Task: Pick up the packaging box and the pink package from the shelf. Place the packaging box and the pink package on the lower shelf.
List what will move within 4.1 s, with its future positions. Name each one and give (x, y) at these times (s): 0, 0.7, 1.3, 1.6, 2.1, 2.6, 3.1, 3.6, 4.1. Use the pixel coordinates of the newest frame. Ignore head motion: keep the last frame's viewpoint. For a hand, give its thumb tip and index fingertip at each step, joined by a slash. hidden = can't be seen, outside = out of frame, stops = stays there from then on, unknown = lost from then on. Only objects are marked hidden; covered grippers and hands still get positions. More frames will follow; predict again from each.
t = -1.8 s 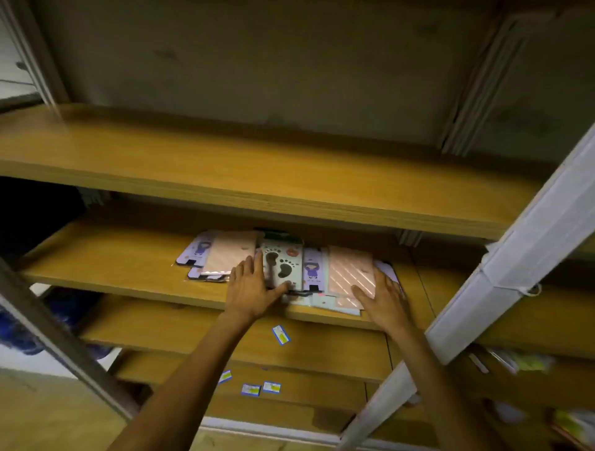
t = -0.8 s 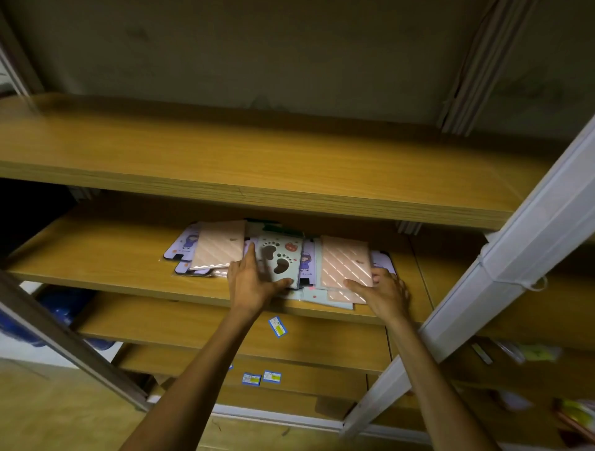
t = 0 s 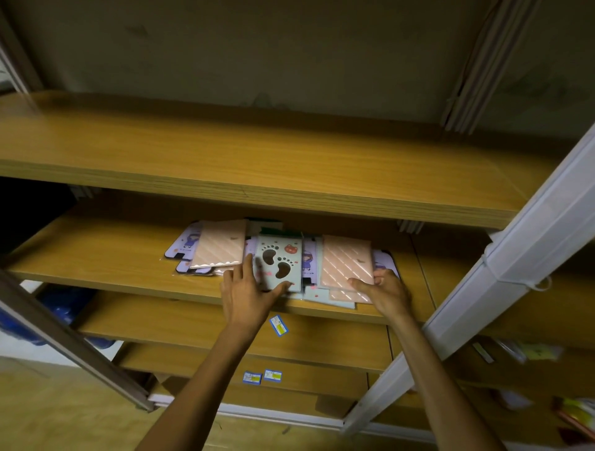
mint footprint box with bear: (279, 260) (283, 260) (331, 318) (455, 421) outside (558, 298) (512, 287) stops
pink quilted package: (347, 263) (354, 267) (441, 366) outside outside outside outside outside outside
left hand: (290, 281)/(250, 256) (274, 287)/(263, 263) (322, 365)/(306, 300) outside/(426, 392) outside (577, 331)/(536, 284) (529, 304)/(490, 275) (588, 321)/(565, 278) outside/(581, 299)
right hand: (349, 281)/(363, 282) (367, 284)/(379, 272) (452, 402)/(488, 366) outside outside outside outside outside outside

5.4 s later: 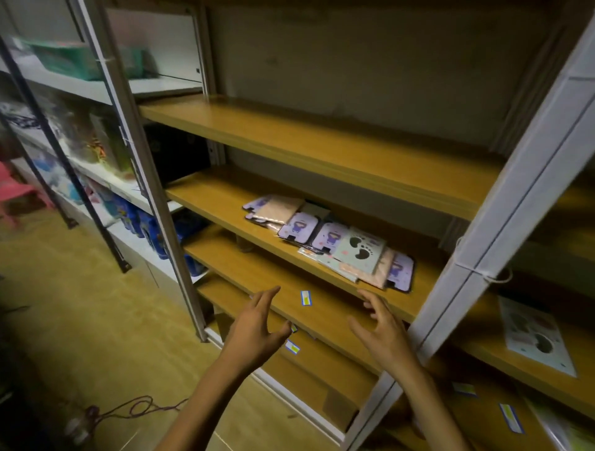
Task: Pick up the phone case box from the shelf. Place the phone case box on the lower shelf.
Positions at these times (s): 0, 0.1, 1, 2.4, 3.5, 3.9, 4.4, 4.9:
purple cartoon phone case package: (298, 227) (298, 227) (298, 227) (300, 224) (333, 275) (444, 372) outside outside
mint Happy Day footprint box: (360, 249) (360, 249) (360, 249) (373, 256) (402, 344) outside outside outside
left hand: (292, 319)/(279, 280) (289, 298)/(278, 262) (295, 233)/(286, 217) (292, 235)/(289, 214) (309, 290)/(323, 254) (408, 388)/(430, 340) outside outside
right hand: (349, 317)/(355, 290) (341, 300)/(350, 274) (347, 250)/(374, 249) (377, 272)/(386, 267) (392, 378)/(430, 374) outside outside outside

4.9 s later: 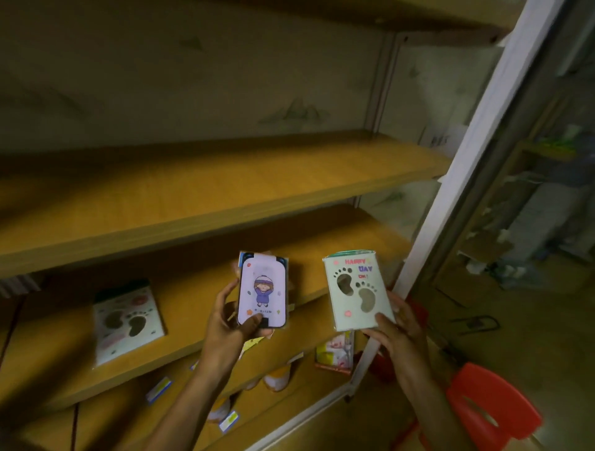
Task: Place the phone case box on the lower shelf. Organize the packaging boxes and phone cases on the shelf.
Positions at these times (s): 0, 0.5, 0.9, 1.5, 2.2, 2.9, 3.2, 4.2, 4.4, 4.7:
purple cartoon phone case package: (263, 290) (300, 252) (318, 252) (327, 249) stops
mint Happy Day footprint box: (358, 290) (369, 237) (375, 233) (375, 232) (278, 270) (160, 316) (137, 309) (137, 316) stops
left hand: (263, 320)/(244, 281) (308, 268)/(288, 246) (330, 262)/(309, 246) (337, 254)/(313, 241) (235, 355)/(195, 325) outside/(18, 439) (72, 431)/(31, 398) outside outside unknown
right hand: (372, 318)/(383, 297) (382, 250)/(385, 239) (392, 245)/(391, 232) (393, 244)/(391, 230) (304, 284)/(299, 263) (181, 329)/(187, 304) (153, 321)/(164, 297) outside/(10, 442) outside outside

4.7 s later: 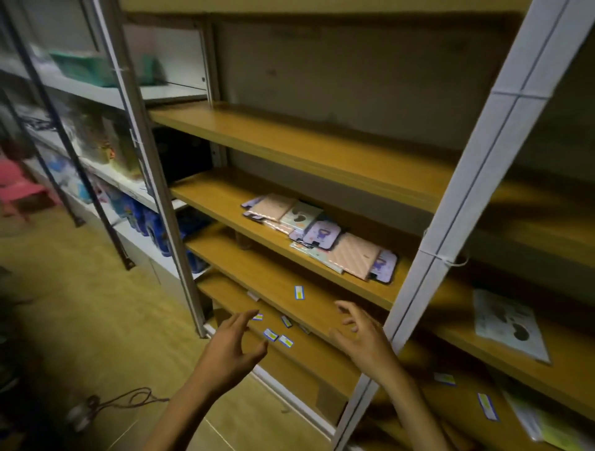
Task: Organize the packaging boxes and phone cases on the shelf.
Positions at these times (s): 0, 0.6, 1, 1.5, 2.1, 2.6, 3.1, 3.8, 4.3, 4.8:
pink quilted package: (272, 206) (272, 206) (272, 206) (272, 206) (274, 207) (277, 212) (291, 217) (353, 317) (494, 421) outside
purple cartoon phone case package: (322, 233) (322, 233) (322, 233) (322, 233) (324, 235) (327, 234) (339, 243) (415, 424) outside outside
left hand: (269, 342)/(260, 308) (262, 246)/(253, 225) (270, 220)/(265, 210) (266, 204)/(258, 196) (268, 216)/(262, 192) (264, 212)/(266, 196) (275, 217)/(279, 198) (320, 316)/(340, 282) (462, 420)/(480, 371) outside
right hand: (330, 326)/(334, 302) (319, 244)/(327, 229) (320, 233)/(331, 221) (307, 230)/(336, 225) (305, 235)/(339, 240) (322, 235)/(333, 233) (331, 248)/(349, 238) (390, 444)/outside outside outside

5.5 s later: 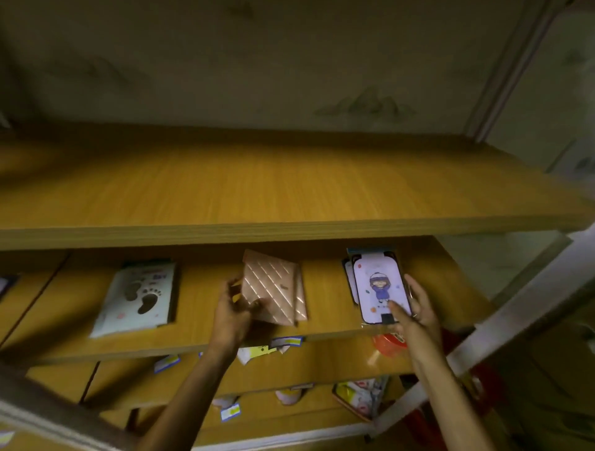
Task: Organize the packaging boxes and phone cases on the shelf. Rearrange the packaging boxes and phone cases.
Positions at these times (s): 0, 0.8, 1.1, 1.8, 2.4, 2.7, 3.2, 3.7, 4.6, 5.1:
purple cartoon phone case package: (379, 286) (378, 280) (371, 278) (367, 283) stops
left hand: (267, 299)/(246, 276) (283, 310)/(270, 278) (287, 315)/(273, 280) (259, 341)/(236, 303) outside outside outside outside outside outside
right hand: (387, 305)/(404, 278) (385, 295)/(396, 271) (380, 289)/(390, 267) (349, 305)/(353, 278) outside/(52, 425) outside outside outside outside outside

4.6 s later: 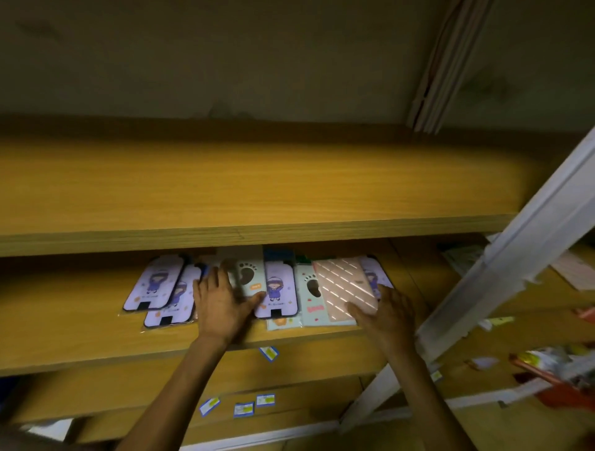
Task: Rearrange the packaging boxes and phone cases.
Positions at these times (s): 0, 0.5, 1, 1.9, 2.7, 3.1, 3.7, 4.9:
mint footprint box with orange label: (243, 272) (249, 286) (250, 298) (275, 319) (510, 397) outside outside (554, 285)
pink quilted package: (345, 287) (348, 291) (352, 296) (373, 312) outside outside outside outside
left hand: (265, 292)/(225, 265) (263, 314)/(238, 294) (265, 321)/(228, 300) (272, 356)/(254, 309) (494, 442)/(488, 372) outside outside (592, 309)/(560, 278)
right hand: (348, 303)/(378, 285) (351, 312)/(373, 297) (357, 316)/(373, 297) (391, 332)/(401, 299) outside outside outside outside

